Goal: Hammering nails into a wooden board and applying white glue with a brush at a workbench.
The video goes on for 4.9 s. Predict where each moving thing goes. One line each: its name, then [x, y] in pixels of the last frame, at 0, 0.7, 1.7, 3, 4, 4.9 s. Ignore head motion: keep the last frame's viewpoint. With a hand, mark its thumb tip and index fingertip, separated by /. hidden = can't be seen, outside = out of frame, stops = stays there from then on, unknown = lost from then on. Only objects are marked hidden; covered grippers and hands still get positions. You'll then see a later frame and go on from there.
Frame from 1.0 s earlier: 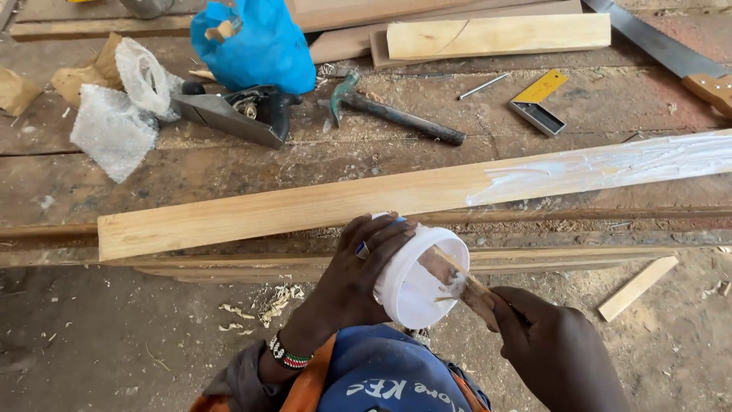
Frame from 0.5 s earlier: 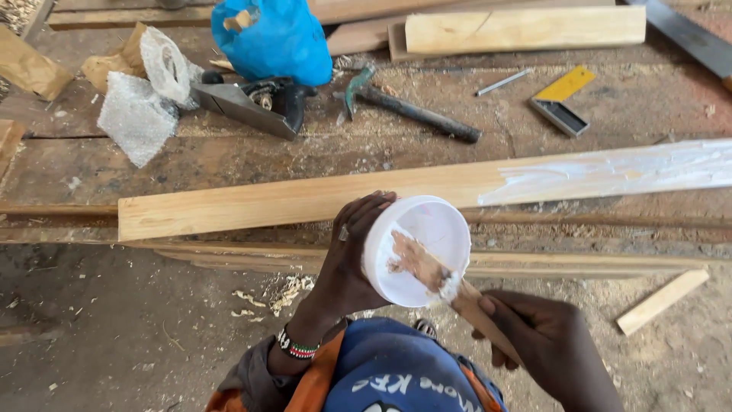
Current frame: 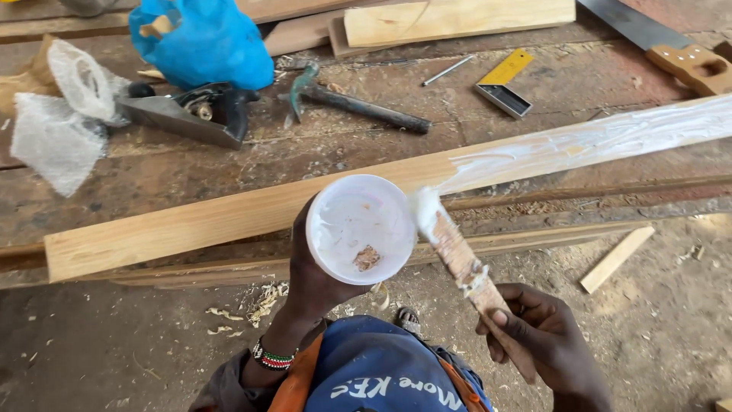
white plastic glue tub: [360, 229] [297, 211] [231, 218] [216, 205] [210, 208] [80, 227]
wooden glue spreader stick: [471, 279] [454, 218] [510, 209] [419, 233] [390, 213] [372, 223]
left hand: [381, 278]/[318, 202] [334, 255]/[263, 202] [276, 249]/[198, 212] [263, 238]/[180, 197] [258, 241]/[172, 199] [137, 257]/[47, 219]
right hand: [495, 314]/[482, 300] [462, 263]/[460, 251] [511, 258]/[514, 251] [453, 277]/[447, 259] [422, 256]/[421, 245] [375, 280]/[386, 260]

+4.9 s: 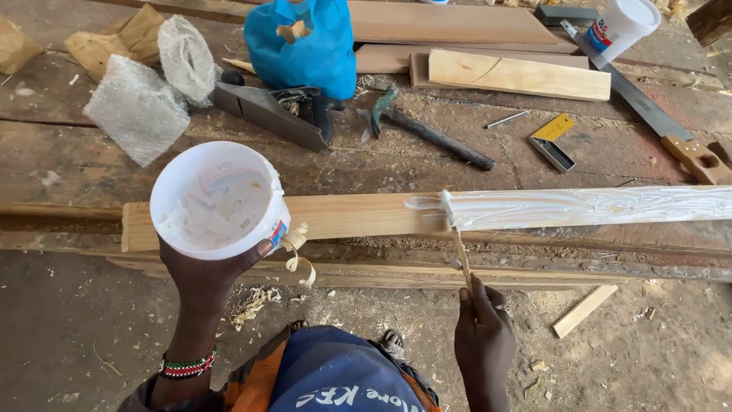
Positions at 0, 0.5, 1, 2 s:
white plastic glue tub: [221, 203] [193, 208] [154, 254] [113, 278]
wooden glue spreader stick: [459, 244] [490, 241] [432, 267] [419, 281]
left hand: [266, 241]/[190, 189] [235, 251]/[166, 193] [208, 289]/[122, 242] [156, 327]/[72, 259]
right hand: [457, 297]/[467, 279] [480, 283]/[489, 267] [440, 318]/[450, 297] [430, 331]/[433, 314]

